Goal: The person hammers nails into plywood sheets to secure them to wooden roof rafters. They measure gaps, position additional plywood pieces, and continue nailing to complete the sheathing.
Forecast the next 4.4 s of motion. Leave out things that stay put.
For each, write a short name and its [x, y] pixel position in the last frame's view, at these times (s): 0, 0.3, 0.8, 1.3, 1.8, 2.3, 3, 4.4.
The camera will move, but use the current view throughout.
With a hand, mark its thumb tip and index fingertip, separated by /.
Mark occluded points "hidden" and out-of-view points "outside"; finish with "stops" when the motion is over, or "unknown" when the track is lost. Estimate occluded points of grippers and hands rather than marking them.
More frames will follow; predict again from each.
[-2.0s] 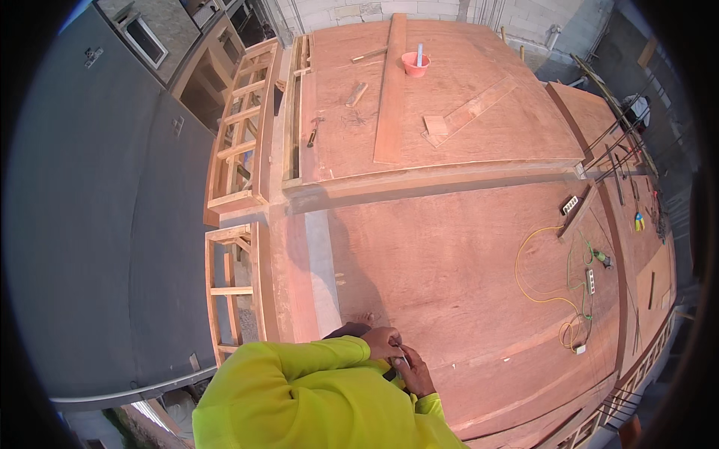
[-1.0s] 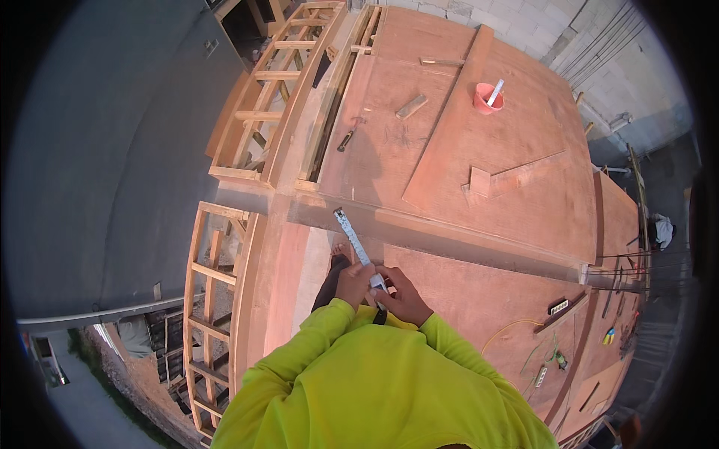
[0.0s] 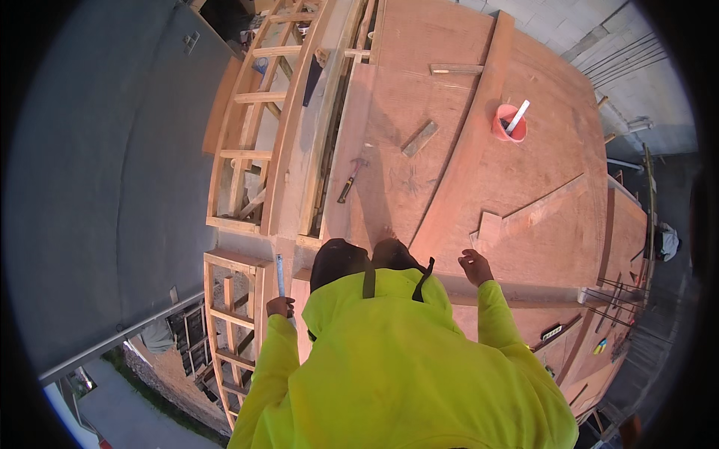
tape measure: [289, 318] [300, 283] [272, 148] [290, 49] [330, 37] [337, 54] [326, 55] [327, 56]
left hand: [285, 297]/[293, 299] [302, 277]/[307, 280] [275, 139]/[277, 144] [298, 46]/[296, 52] [338, 37]/[335, 41] [344, 54]/[342, 57] [332, 56]/[331, 60] [333, 55]/[333, 59]
right hand: [459, 260]/[463, 254] [469, 202]/[472, 196] [426, 91]/[430, 90] [402, 50]/[402, 53] [367, 39]/[367, 39] [364, 52]/[362, 54] [380, 59]/[378, 62] [379, 58]/[379, 63]

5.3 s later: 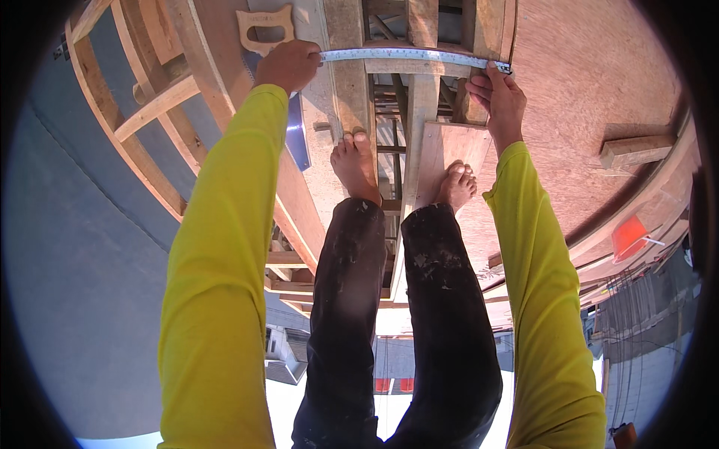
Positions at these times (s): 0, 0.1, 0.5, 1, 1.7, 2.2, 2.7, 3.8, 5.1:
tape measure: [293, 73] [290, 76] [291, 78] [298, 73] [298, 73] [297, 71] [296, 72] [443, 219] [594, 201]
left hand: [313, 57]/[312, 60] [312, 59]/[312, 62] [315, 59]/[314, 65] [315, 55]/[321, 61] [316, 55]/[315, 60] [314, 56]/[317, 60] [314, 56]/[315, 60] [454, 253]/[458, 235] [299, 354]/[292, 331]
right hand: [489, 63]/[483, 72] [489, 63]/[483, 72] [489, 63]/[484, 71] [491, 65]/[485, 72] [497, 65]/[484, 73] [518, 86]/[519, 83] [503, 98]/[516, 74] [468, 284]/[488, 238] [471, 353]/[478, 336]

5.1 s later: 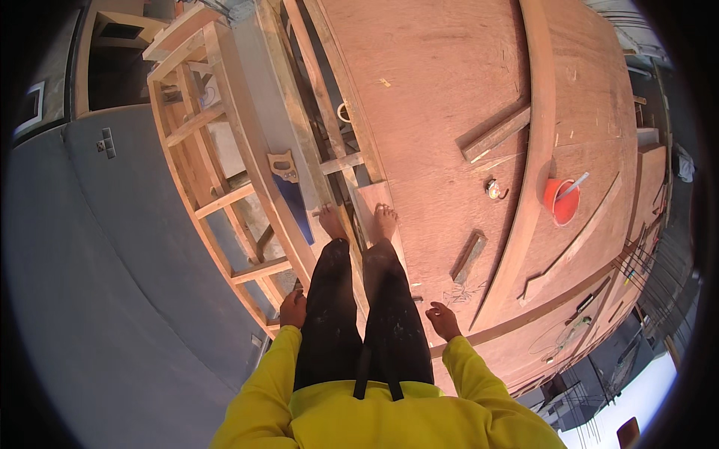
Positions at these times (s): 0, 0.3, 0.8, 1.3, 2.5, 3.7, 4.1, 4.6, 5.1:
left hand: [303, 298]/[301, 291] [295, 305]/[295, 296] [262, 305]/[262, 296] [350, 323]/[346, 314] [435, 325]/[433, 313] [501, 243]/[498, 234] [509, 278]/[505, 271] [519, 215]/[515, 207] [498, 214]/[496, 203]
right hand: [428, 311]/[433, 302] [448, 301]/[452, 291] [441, 258]/[445, 240] [496, 124]/[493, 114] [309, 134]/[305, 123] [323, 191]/[321, 165] [363, 249]/[357, 234] [327, 247]/[323, 236] [299, 261]/[294, 255]

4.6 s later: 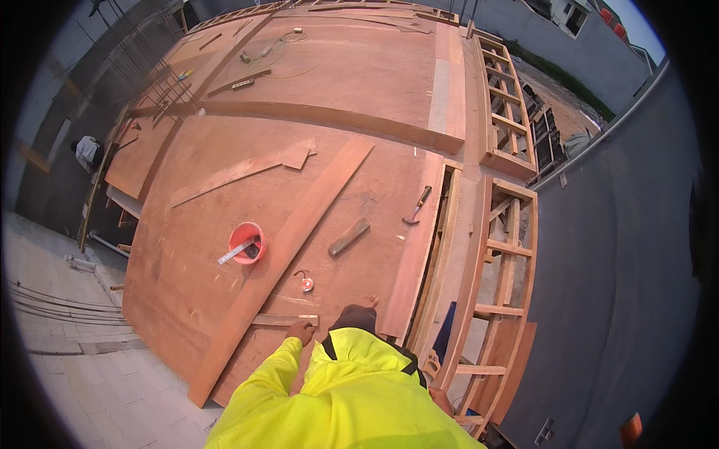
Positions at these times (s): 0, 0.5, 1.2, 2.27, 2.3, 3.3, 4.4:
left hand: [313, 329]/[311, 326] [329, 346]/[325, 341] [323, 349]/[319, 345] [307, 350]/[305, 344] [306, 351]/[304, 344] [309, 340]/[310, 335] [297, 330]/[298, 325]
right hand: [418, 394]/[418, 392] [432, 397]/[435, 394] [434, 397]/[436, 394] [423, 399]/[423, 402] [423, 399]/[422, 402] [413, 413]/[413, 415] [403, 391]/[402, 392]

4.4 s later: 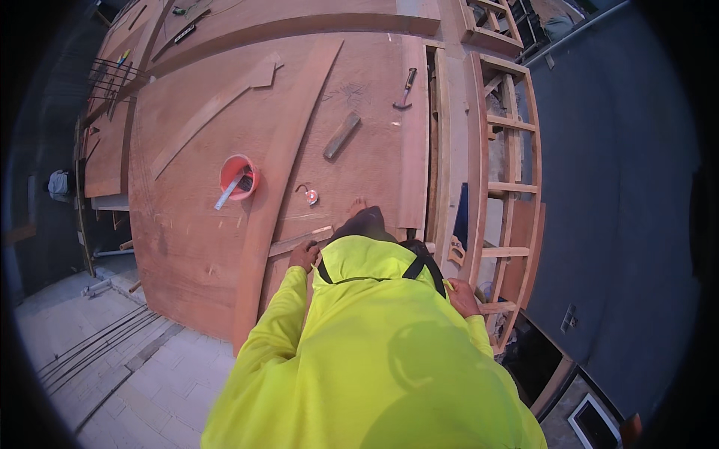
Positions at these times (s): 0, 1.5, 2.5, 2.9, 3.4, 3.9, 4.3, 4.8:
tapered pale plywood strip: [204, 116] [204, 116] [229, 107] [223, 114] [247, 122] [276, 120] [330, 113] [400, 140]
left hand: [315, 247]/[315, 242] [248, 169]/[250, 170] [256, 82]/[261, 83] [256, 81]/[262, 82] [224, 112]/[232, 119] [254, 82]/[261, 89] [334, 59]/[338, 68] [415, 116]/[413, 122]
right hand: [442, 285]/[440, 286] [385, 106]/[389, 105] [263, 82]/[264, 73] [273, 77]/[269, 70] [295, 64]/[291, 63] [363, 125]/[382, 114] [402, 219]/[408, 228] [425, 288]/[421, 291]

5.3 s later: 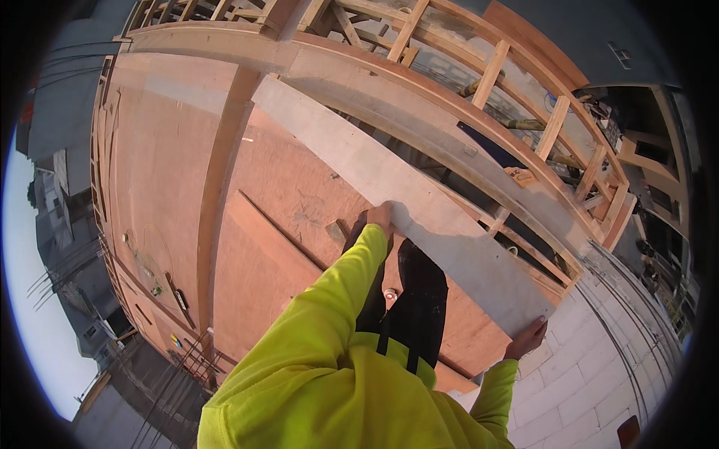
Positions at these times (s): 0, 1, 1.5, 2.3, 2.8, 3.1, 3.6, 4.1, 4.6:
tapered pale plywood strip: [399, 191] [538, 234] [607, 308] [653, 337] [370, 126] [371, 131] [362, 123] [352, 120] [360, 125]
left hand: [387, 201]/[393, 203] [444, 169]/[463, 174] [549, 260]/[556, 239] unknown
right hand: [542, 318]/[542, 312] [649, 380]/[651, 359] unknown

